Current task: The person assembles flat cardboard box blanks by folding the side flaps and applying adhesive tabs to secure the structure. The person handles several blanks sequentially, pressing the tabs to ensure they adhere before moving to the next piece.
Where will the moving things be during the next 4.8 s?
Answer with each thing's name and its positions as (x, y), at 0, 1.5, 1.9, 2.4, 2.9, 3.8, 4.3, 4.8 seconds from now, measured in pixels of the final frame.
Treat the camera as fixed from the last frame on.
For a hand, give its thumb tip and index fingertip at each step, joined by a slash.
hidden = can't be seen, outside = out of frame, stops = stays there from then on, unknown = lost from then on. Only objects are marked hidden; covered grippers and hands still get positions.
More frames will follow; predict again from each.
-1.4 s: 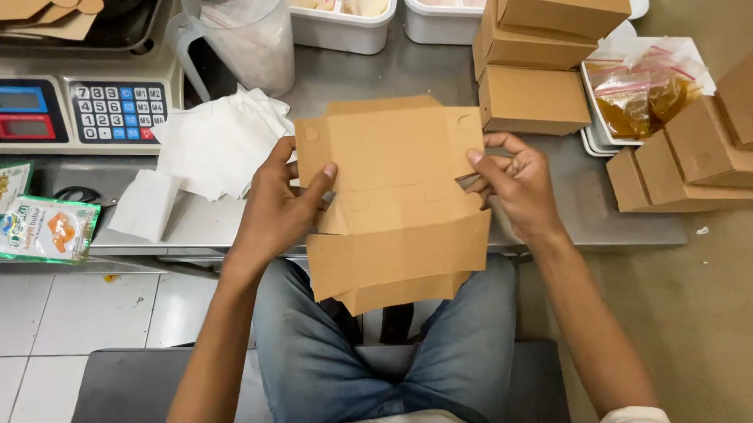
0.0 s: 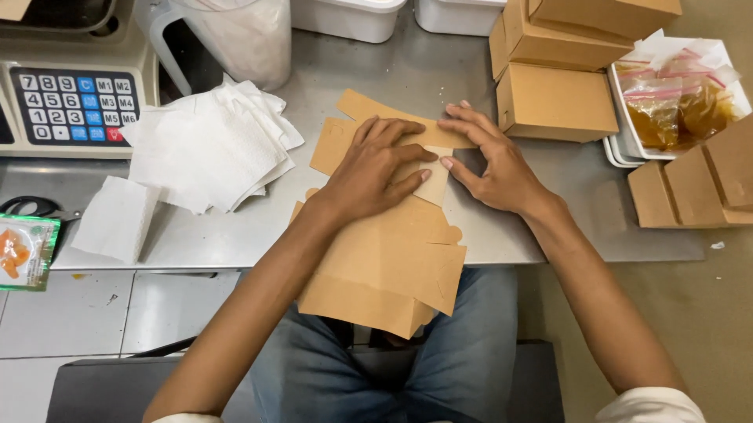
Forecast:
right hand: (445, 161)/(436, 125) (442, 190)/(437, 132) (455, 163)/(440, 136) (436, 213)/(433, 136) (448, 172)/(435, 135) (456, 162)/(439, 126) (437, 207)/(434, 131) (437, 213)/(435, 131)

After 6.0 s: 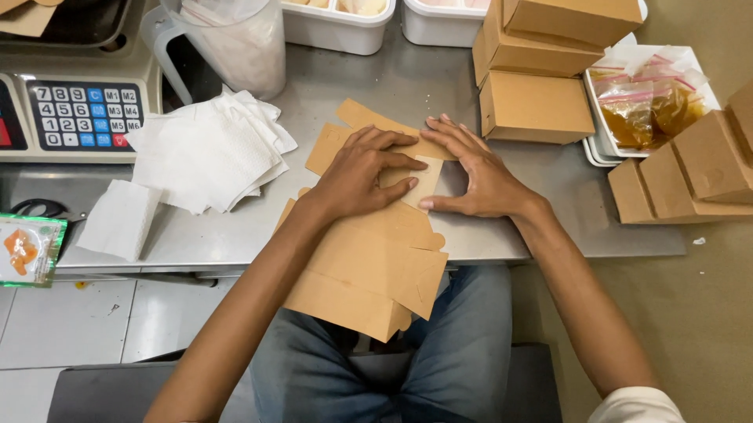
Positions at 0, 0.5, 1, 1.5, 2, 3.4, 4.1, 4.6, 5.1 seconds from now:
right hand: (420, 211)/(419, 135) (434, 180)/(424, 132) (428, 197)/(423, 134) (424, 217)/(420, 136) (444, 163)/(425, 132) (424, 214)/(418, 137) (444, 161)/(426, 132) (437, 170)/(425, 134) (429, 182)/(423, 135)

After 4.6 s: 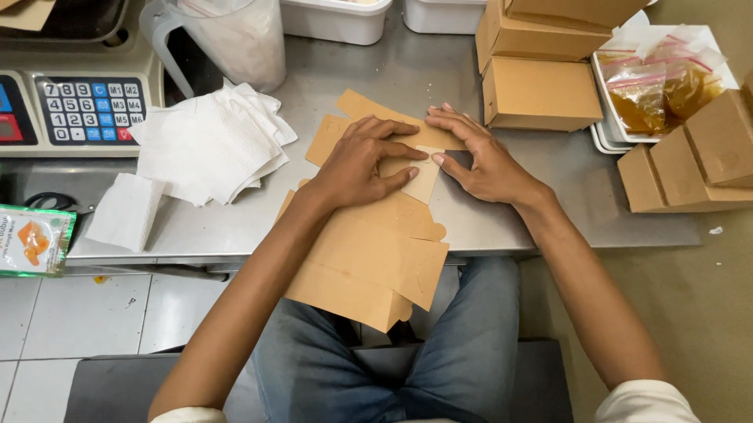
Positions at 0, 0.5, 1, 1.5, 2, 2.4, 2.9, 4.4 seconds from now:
flat brown cardboard box blank: (371, 210) (371, 210) (369, 210) (369, 212) (367, 212) (369, 213) (370, 213) (400, 194)
left hand: (411, 172)/(421, 158) (411, 172)/(422, 158) (413, 171)/(423, 156) (413, 171)/(423, 156) (414, 172)/(424, 156) (416, 174)/(425, 157) (411, 167)/(418, 140) (354, 158)/(358, 105)
right hand: (437, 160)/(424, 123) (429, 172)/(422, 124) (422, 189)/(419, 124) (422, 203)/(419, 125) (422, 208)/(417, 125) (429, 168)/(423, 127) (429, 175)/(423, 129) (385, 114)/(381, 101)

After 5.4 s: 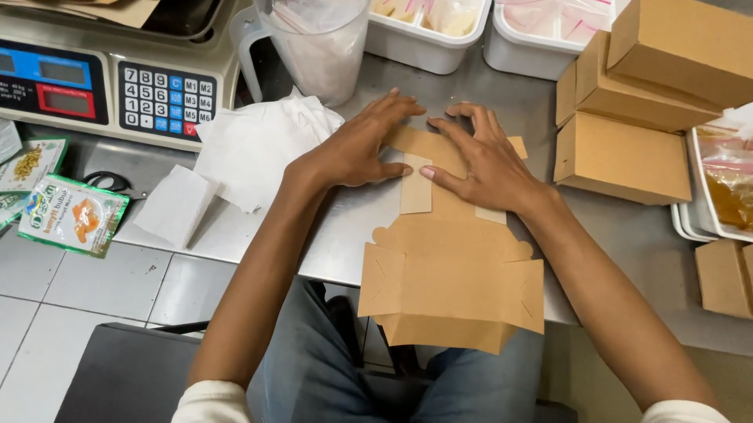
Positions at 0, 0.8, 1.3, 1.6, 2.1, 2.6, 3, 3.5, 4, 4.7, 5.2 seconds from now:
left hand: (405, 176)/(424, 114) (404, 220)/(424, 133) (403, 162)/(424, 124) (404, 163)/(422, 123) (404, 169)/(422, 120) (414, 210)/(428, 124) (416, 220)/(432, 125) (414, 174)/(430, 119) (405, 164)/(427, 119) (413, 213)/(432, 129) (418, 208)/(430, 130)

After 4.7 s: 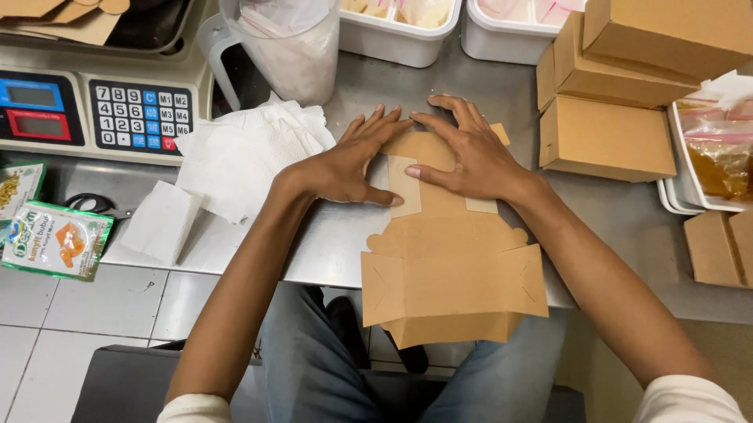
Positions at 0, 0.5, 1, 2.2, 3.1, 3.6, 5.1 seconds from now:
left hand: (401, 209)/(413, 123) (405, 204)/(412, 124) (391, 165)/(405, 119) (390, 161)/(405, 111) (405, 219)/(411, 120) (405, 186)/(410, 120) (404, 225)/(411, 123)

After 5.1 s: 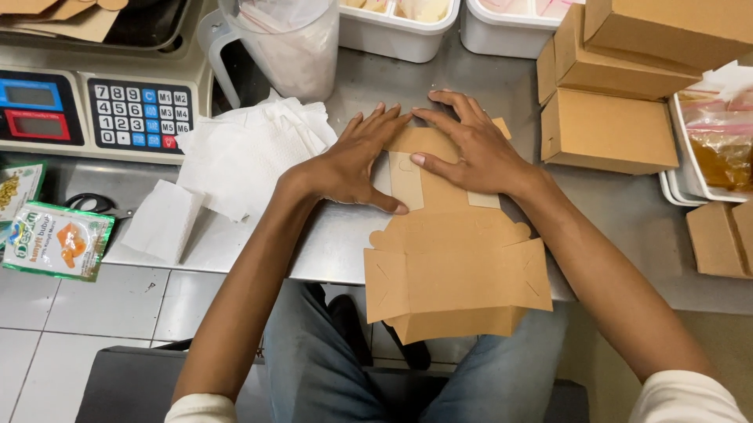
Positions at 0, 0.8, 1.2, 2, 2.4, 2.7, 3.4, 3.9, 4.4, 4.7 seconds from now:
flat brown cardboard box blank: (452, 226) (451, 227) (451, 225) (451, 225) (451, 225) (451, 225) (471, 250) (471, 248) (443, 225) (496, 118)
left hand: (406, 221)/(413, 119) (395, 171)/(404, 112) (406, 213)/(409, 119) (396, 163)/(405, 118) (401, 191)/(410, 120) (404, 207)/(409, 122) (434, 184)/(413, 116) (404, 219)/(402, 177) (382, 186)/(378, 128) (382, 118)/(390, 58)
right hand: (418, 160)/(416, 116) (418, 161)/(416, 118) (418, 161)/(417, 118) (418, 161)/(417, 120) (419, 159)/(416, 118) (420, 159)/(417, 119) (495, 208)/(497, 186) (552, 194)/(558, 160) (544, 180)/(553, 136) (666, 96)/(709, 49)

